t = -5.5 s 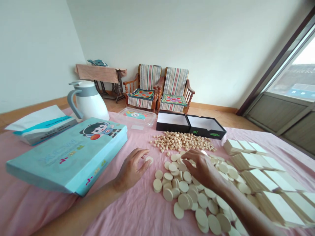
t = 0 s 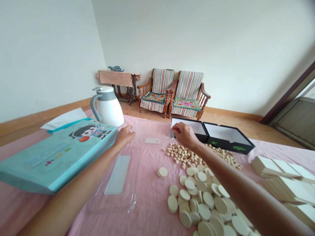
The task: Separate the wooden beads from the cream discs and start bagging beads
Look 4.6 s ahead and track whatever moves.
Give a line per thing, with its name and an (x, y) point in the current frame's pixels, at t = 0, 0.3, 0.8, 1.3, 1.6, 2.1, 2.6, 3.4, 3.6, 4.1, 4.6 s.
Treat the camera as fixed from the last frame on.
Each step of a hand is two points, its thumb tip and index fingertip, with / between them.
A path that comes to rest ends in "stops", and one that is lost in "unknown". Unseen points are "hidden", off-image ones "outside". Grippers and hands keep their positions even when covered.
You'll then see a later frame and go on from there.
left hand: (134, 133)/(133, 127) (135, 130)/(128, 122) (143, 164)/(147, 155) (146, 172)/(152, 168) (146, 173)/(152, 170) (146, 173)/(151, 172) (147, 174)/(152, 174) (148, 175)/(151, 176) stops
right hand: (175, 131)/(172, 131) (180, 148)/(178, 150) (182, 152)/(179, 153) (174, 133)/(170, 131) (180, 134)/(178, 135) (181, 142)/(179, 142) (170, 134)/(169, 137) (172, 153)/(168, 154) (169, 143)/(166, 143) (172, 145)/(172, 148) (173, 153)/(170, 154)

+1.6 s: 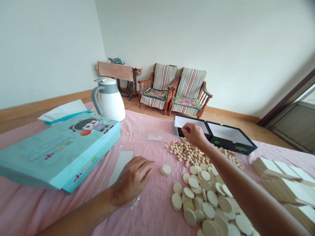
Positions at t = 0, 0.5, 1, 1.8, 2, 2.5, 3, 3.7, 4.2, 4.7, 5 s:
left hand: (151, 170)/(156, 167) (151, 170)/(155, 169) (152, 172)/(156, 171) (152, 172)/(155, 173) (152, 172)/(155, 174) (152, 173)/(155, 174) (152, 173)/(154, 174) (153, 173)/(155, 175) (152, 173)/(155, 174) (153, 173)/(155, 174) (148, 167)/(151, 168)
right hand: (184, 132)/(182, 133) (185, 140)/(182, 140) (175, 132)/(174, 134) (175, 151)/(171, 152) (174, 141)/(170, 141) (177, 143)/(176, 146) (176, 151)/(173, 152) (179, 142)/(176, 144) (179, 156)/(177, 155) (177, 135)/(173, 135) (174, 150)/(171, 153)

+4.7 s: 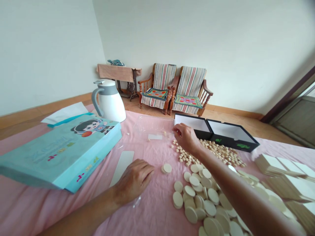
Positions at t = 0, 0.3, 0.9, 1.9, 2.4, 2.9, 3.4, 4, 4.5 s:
left hand: (153, 171)/(156, 173) (148, 166)/(151, 167) (147, 165)/(151, 166) (146, 165)/(151, 164) (143, 128)/(138, 119) (136, 129)/(136, 131) (135, 131)/(136, 128) (137, 127)/(138, 127) (144, 126)/(138, 122)
right hand: (176, 133)/(172, 133) (174, 148)/(171, 151) (171, 133)/(166, 133) (181, 141)/(177, 139) (205, 154)/(200, 154) (211, 152)/(206, 152) (199, 149)/(194, 149) (181, 127)/(178, 126) (191, 148)/(187, 148)

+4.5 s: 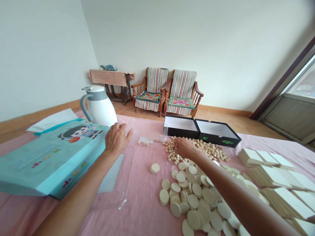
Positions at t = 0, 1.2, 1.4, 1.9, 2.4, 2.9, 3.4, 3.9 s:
small wooden bead: hidden hidden (176, 134) (172, 124) hidden hidden hidden hidden
left hand: (132, 130)/(127, 126) (144, 139)/(143, 138) stops
right hand: (179, 148)/(175, 148) (178, 144)/(174, 143) (179, 136)/(175, 136) (174, 126)/(172, 126) (171, 139)/(170, 140) (168, 126)/(167, 125) (171, 140)/(168, 142) (174, 139)/(172, 138)

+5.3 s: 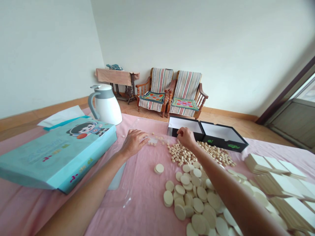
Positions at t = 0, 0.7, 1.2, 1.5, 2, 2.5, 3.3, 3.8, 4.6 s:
small wooden bead: hidden hidden (173, 139) (170, 127) hidden hidden hidden hidden hidden
right hand: (180, 135)/(177, 135) (174, 142)/(171, 141) (176, 140)/(174, 140) (172, 128)/(171, 127) (174, 144)/(174, 144) (175, 143)/(174, 144) (174, 142)/(172, 141) (177, 137)/(176, 138) (189, 153)/(184, 152)

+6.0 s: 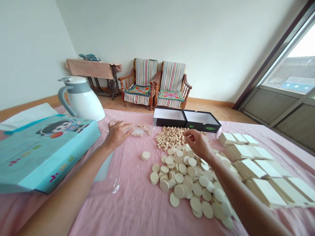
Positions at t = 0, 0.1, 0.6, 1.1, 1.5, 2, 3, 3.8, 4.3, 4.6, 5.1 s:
small wooden bead: hidden hidden hidden (162, 140) (141, 122) hidden hidden hidden hidden hidden hidden
left hand: (134, 130)/(135, 126) (134, 129)/(134, 122) (160, 147)/(162, 147) (160, 147)/(161, 149) (140, 124)/(141, 123) (158, 146)/(157, 146) (153, 131)/(156, 131) (156, 140)/(159, 141) (148, 127)/(151, 126) (158, 143)/(160, 145) (157, 134)/(159, 136)
right hand: (187, 138)/(184, 137) (189, 142)/(186, 142) (186, 149)/(184, 151) stops

